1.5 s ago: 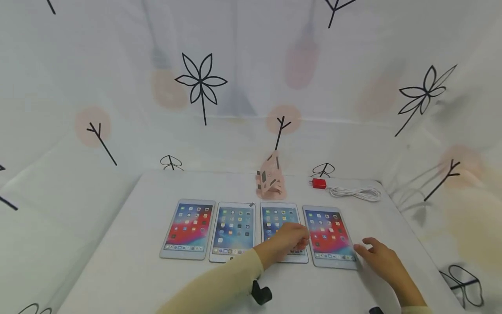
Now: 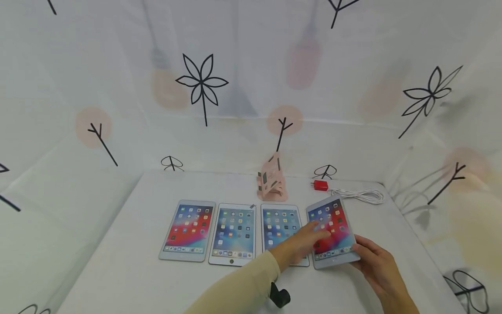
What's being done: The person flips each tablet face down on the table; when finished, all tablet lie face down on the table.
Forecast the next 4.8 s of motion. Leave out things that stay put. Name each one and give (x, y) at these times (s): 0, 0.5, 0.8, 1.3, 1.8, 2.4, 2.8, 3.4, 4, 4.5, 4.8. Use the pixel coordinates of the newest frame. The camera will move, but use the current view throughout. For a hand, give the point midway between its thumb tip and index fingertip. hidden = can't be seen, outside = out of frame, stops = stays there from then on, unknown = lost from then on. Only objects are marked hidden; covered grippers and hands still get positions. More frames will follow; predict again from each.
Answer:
left hand: (333, 229) (334, 212) (324, 210) (321, 218) (318, 231) (321, 233) (323, 235) (298, 224) (269, 224) (272, 223) (275, 220)
right hand: (360, 240) (338, 243) (332, 249) (355, 257) (359, 257) (359, 255) (357, 257) (351, 232) (309, 226) (313, 224) (305, 222)

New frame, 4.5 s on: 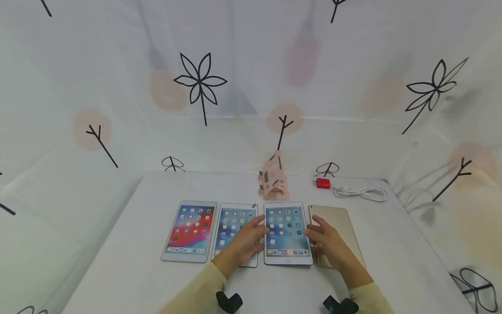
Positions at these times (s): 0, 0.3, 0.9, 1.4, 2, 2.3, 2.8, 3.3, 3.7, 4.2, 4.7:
white tablet with gold back: (287, 232) (284, 230) (275, 227) (275, 219) (282, 220) (284, 224) (286, 228) (287, 231) stops
left hand: (274, 222) (277, 220) (282, 209) (275, 202) (274, 206) (271, 213) (272, 218) (275, 220) stops
right hand: (315, 223) (307, 221) (291, 224) (294, 233) (305, 241) (309, 243) (311, 247) (312, 250) (313, 251) (312, 253) (310, 247)

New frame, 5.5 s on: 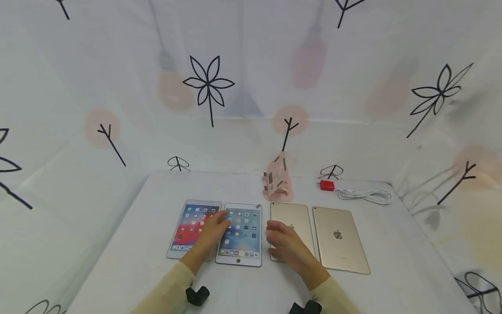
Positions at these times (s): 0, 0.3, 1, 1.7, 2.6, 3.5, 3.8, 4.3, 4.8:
white tablet with gold back: (241, 234) (240, 233) (239, 231) (228, 225) (238, 217) (242, 220) (243, 224) stops
left hand: (237, 217) (240, 218) (245, 217) (246, 210) (233, 200) (232, 212) (231, 217) (231, 216) (235, 219)
right hand: (275, 228) (272, 228) (269, 222) (247, 223) (256, 228) (265, 238) (266, 240) (267, 240) (266, 245)

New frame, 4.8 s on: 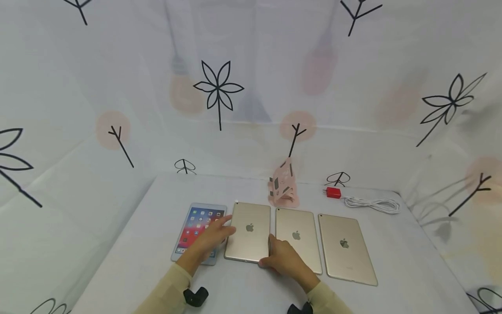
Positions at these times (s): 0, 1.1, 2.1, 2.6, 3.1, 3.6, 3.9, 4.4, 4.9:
white tablet with gold back: (201, 233) (201, 233) (198, 228) (193, 220) (190, 220) (193, 209) (192, 211) (194, 217) hidden
left hand: (240, 223) (186, 224) (197, 224) (200, 214) (197, 210) (184, 198) (180, 200) (181, 208) unknown
right hand: (271, 250) (228, 230) (222, 223) (204, 223) (197, 224) (208, 222) (212, 221) (212, 229) unknown

